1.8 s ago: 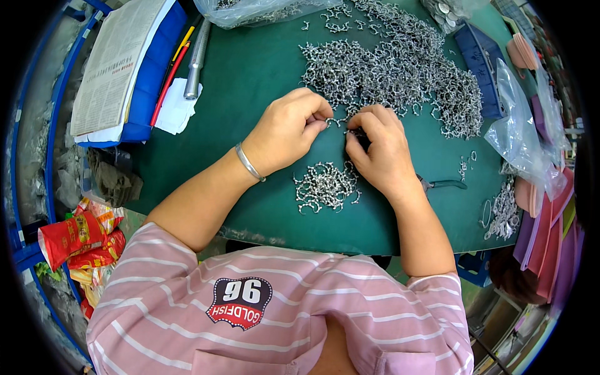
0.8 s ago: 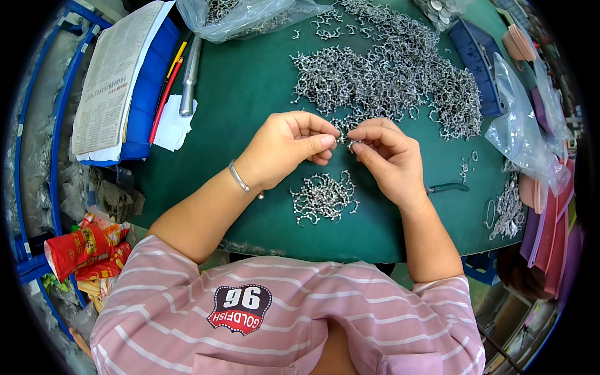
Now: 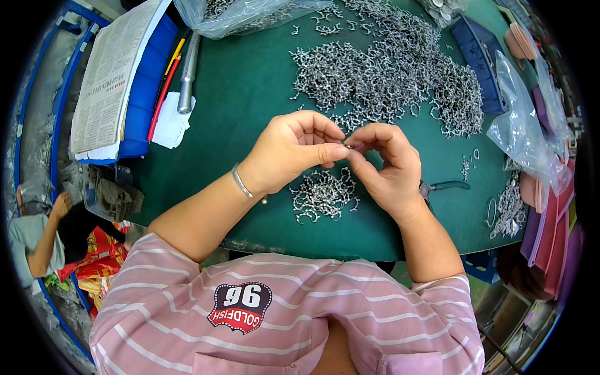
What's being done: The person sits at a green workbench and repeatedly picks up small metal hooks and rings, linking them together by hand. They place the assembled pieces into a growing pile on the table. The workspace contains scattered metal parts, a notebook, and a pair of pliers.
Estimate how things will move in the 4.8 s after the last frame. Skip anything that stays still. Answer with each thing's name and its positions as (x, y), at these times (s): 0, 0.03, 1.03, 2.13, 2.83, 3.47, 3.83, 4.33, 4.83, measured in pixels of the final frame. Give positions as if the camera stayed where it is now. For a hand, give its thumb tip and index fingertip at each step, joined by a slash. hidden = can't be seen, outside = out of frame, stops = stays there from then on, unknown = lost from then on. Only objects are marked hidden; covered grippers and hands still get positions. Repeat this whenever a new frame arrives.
small curved metal hook: (343, 144) (341, 143) (335, 182) hidden hidden hidden hidden hidden hidden
small curved metal hook: (350, 147) (348, 146) (340, 184) hidden hidden hidden hidden hidden hidden
small curved metal hook: hidden hidden hidden (321, 130) (342, 141) (339, 143) (338, 146) (344, 145) (347, 152)
left hand: (337, 141)/(339, 136) (339, 144)/(339, 136) (327, 185)/(324, 178) (318, 133)/(320, 121) (333, 144)/(335, 132) (330, 143)/(333, 133) (334, 139)/(341, 133) (341, 154)/(344, 135) (339, 155)/(338, 150)
right hand: (347, 150)/(356, 131) (346, 151)/(355, 131) (356, 182)/(350, 177) (364, 147)/(367, 134) (356, 147)/(355, 133) (359, 138)/(361, 130) (358, 142)/(357, 134) (351, 148)/(353, 142) (362, 115)/(362, 110)

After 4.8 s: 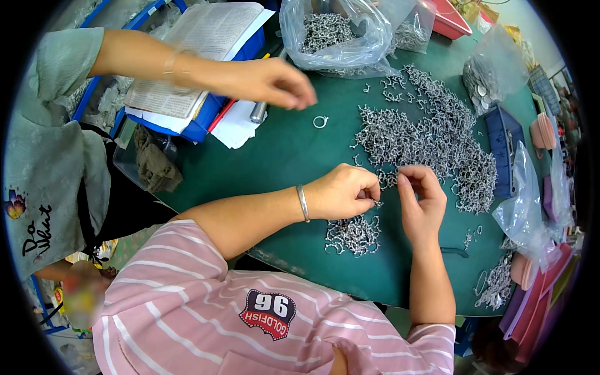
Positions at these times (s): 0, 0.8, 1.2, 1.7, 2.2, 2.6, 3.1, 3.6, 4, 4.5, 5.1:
small curved metal hook: (379, 203) (373, 202) (370, 201) (379, 192) (382, 194) (384, 189) (385, 187) (367, 226) hidden hidden hidden
small curved metal hook: hidden hidden hidden hidden (391, 198) (394, 192) (394, 192) (372, 233) hidden hidden hidden
left hand: (372, 204)/(372, 199) (368, 205)/(376, 191) (364, 201)/(365, 196) (371, 190)/(378, 174) (375, 193)/(382, 177) (375, 188)/(380, 179) (376, 184)/(378, 181) (364, 220)/(363, 217) (362, 181)/(368, 175) (363, 188)/(367, 179) (355, 181)/(362, 175)
right hand: (401, 177)/(402, 172) (322, 124)/(322, 116) (490, 121)/(491, 119) (425, 180)/(427, 168) (388, 204)/(394, 189) (402, 193)/(399, 184) (404, 193)/(398, 182) (379, 234)/(380, 228) (382, 193)/(387, 187) (392, 200)/(395, 189) (381, 192)/(383, 184)

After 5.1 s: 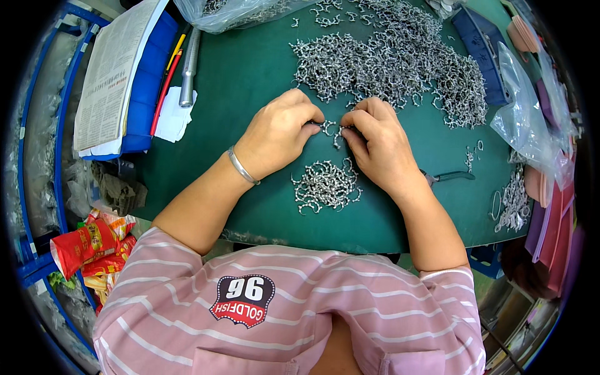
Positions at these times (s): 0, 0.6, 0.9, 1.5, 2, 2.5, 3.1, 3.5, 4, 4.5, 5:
small curved metal hook: (326, 127) (332, 125) (338, 132) (338, 133) (338, 134) (344, 133) (342, 132) (332, 127) (340, 128) hidden hidden
small curved metal hook: (341, 129) (350, 126) (344, 129) (345, 131) (344, 136) (352, 128) (350, 133) (341, 156) hidden hidden hidden
left hand: (314, 127)/(320, 118) (324, 127)/(330, 119) (334, 128)/(337, 115) (332, 127)/(335, 114) (330, 132)/(329, 108) (335, 136)/(337, 131) (336, 138)/(338, 130) (328, 117)/(331, 111) (333, 129)/(338, 117) (315, 114)/(317, 107) (323, 131)/(321, 113)
right hand: (350, 130)/(348, 120) (355, 130)/(355, 123) (351, 133)/(351, 125) (356, 134)/(355, 125) (346, 143)/(348, 134) (354, 135)/(352, 122) (356, 137)/(360, 121) (351, 159)/(350, 148) (349, 139)/(348, 130) (405, 103)/(407, 95) (465, 83)/(462, 75)

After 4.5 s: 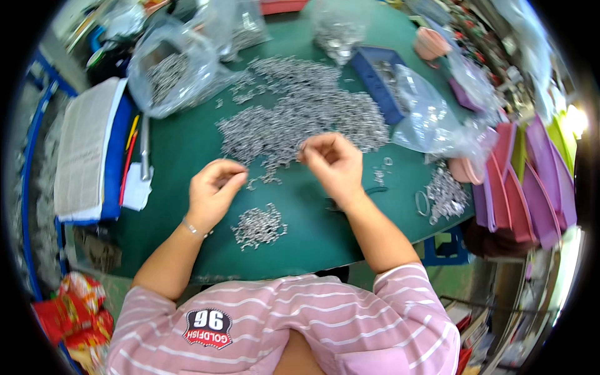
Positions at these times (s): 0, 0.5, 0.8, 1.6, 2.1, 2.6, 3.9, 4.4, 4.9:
small curved metal hook: hidden hidden hidden hidden hidden (271, 188) (263, 217) (258, 213) hidden
small curved metal hook: hidden hidden hidden hidden hidden (281, 182) (282, 195) hidden hidden
left hand: (242, 175)/(243, 170) (252, 188)/(248, 173) (255, 183)/(253, 177) (258, 194)/(261, 189) (255, 214)/(258, 209) (266, 195)/(271, 185) (259, 216)/(259, 214) (257, 216)/(256, 207) (236, 182)/(236, 172)
right hand: (306, 152)/(306, 146) (361, 119)/(359, 113) (286, 186)/(284, 178) (273, 186)/(273, 178) (280, 190)/(281, 182) (290, 187)/(287, 182) (288, 195)/(278, 191) (279, 197)/(275, 191) (270, 190)/(267, 183)

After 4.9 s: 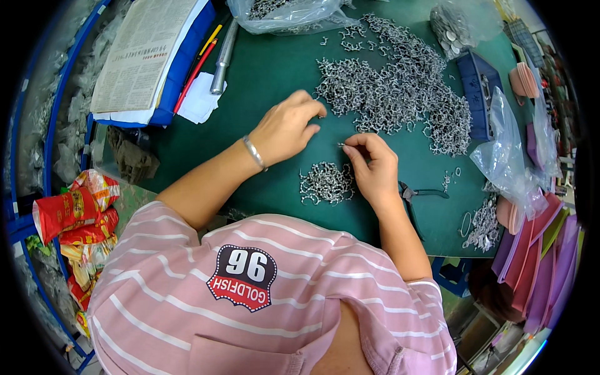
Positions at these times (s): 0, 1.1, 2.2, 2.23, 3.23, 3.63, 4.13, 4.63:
small curved metal hook: (321, 114) (343, 159) (333, 161) (335, 160) hidden hidden hidden hidden
small curved metal hook: (341, 145) (358, 161) hidden hidden hidden hidden hidden hidden
small curved metal hook: hidden hidden hidden hidden (368, 157) (359, 148) (362, 165) (358, 159)
left hand: (315, 127)/(319, 118) (336, 154)/(346, 149) (327, 161)/(328, 157) (330, 158)/(332, 153) (362, 158)/(369, 144) (353, 151)/(359, 142) (356, 167)/(361, 157) (352, 158)/(355, 152)
right hand: (348, 149)/(348, 140) (360, 171)/(369, 159) (372, 154)/(378, 149) (374, 154)/(379, 150) (372, 156)/(378, 149) (372, 153)/(379, 146) (370, 161)/(372, 152) (377, 161)/(376, 150)

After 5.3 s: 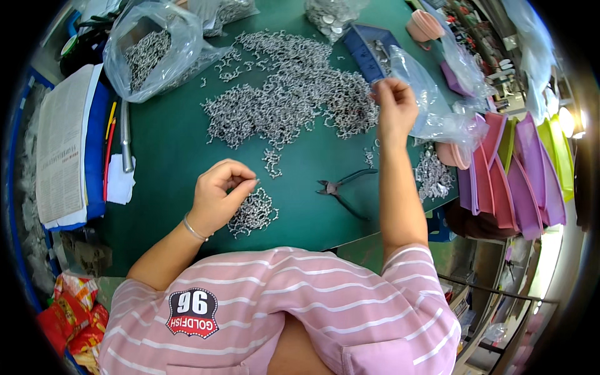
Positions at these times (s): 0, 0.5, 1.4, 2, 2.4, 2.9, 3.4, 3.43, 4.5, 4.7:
small curved metal hook: (257, 181) (262, 194) hidden hidden hidden hidden hidden hidden hidden hidden
small curved metal hook: hidden hidden (273, 166) (262, 168) (264, 175) (248, 202) hidden hidden hidden hidden
small curved metal hook: hidden hidden hidden (277, 168) (279, 175) (265, 195) hidden hidden hidden hidden
small curved metal hook: hidden hidden hidden hidden hidden hidden (267, 155) (267, 156) (261, 167) (264, 175)
small curved metal hook: hidden hidden hidden hidden hidden hidden (281, 157) (281, 157) (276, 171) (277, 170)
left hand: (251, 183)/(251, 178) (254, 195)/(257, 190) (265, 168)/(266, 161) (250, 157)/(256, 163) (252, 165)/(258, 171) (244, 201)/(246, 193) (261, 156)/(258, 151) (260, 154)/(257, 151) (250, 167)/(252, 167) (255, 174)/(255, 170)
right hand: (379, 85)/(381, 83) (303, 166)/(302, 158) (276, 201)/(279, 193) (284, 169)/(279, 166) (287, 174)/(280, 169) (274, 193)/(272, 189) (288, 158)/(288, 152) (289, 159)/(288, 152) (285, 162)/(276, 164) (287, 163)/(277, 165)

